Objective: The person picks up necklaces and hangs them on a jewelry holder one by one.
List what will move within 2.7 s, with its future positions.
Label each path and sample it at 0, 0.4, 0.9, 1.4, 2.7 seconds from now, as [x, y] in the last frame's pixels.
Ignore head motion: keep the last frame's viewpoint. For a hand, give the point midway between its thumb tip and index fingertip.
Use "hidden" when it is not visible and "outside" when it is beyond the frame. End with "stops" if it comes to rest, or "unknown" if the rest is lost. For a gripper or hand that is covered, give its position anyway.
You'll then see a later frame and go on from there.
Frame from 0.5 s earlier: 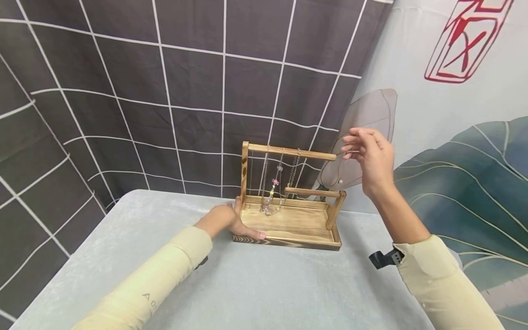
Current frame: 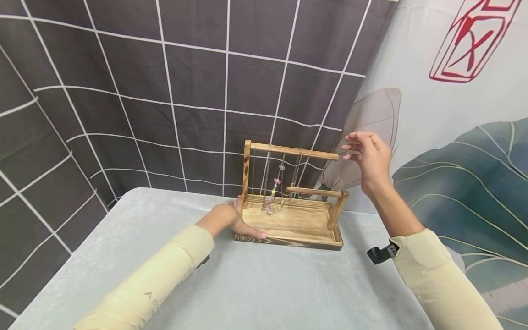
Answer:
thin chain necklace with small pearl pendant: [342, 165] [335, 168] [326, 173] [316, 180] [305, 181]
right hand: [359, 134] [350, 139] [340, 144] [327, 159] [311, 173]

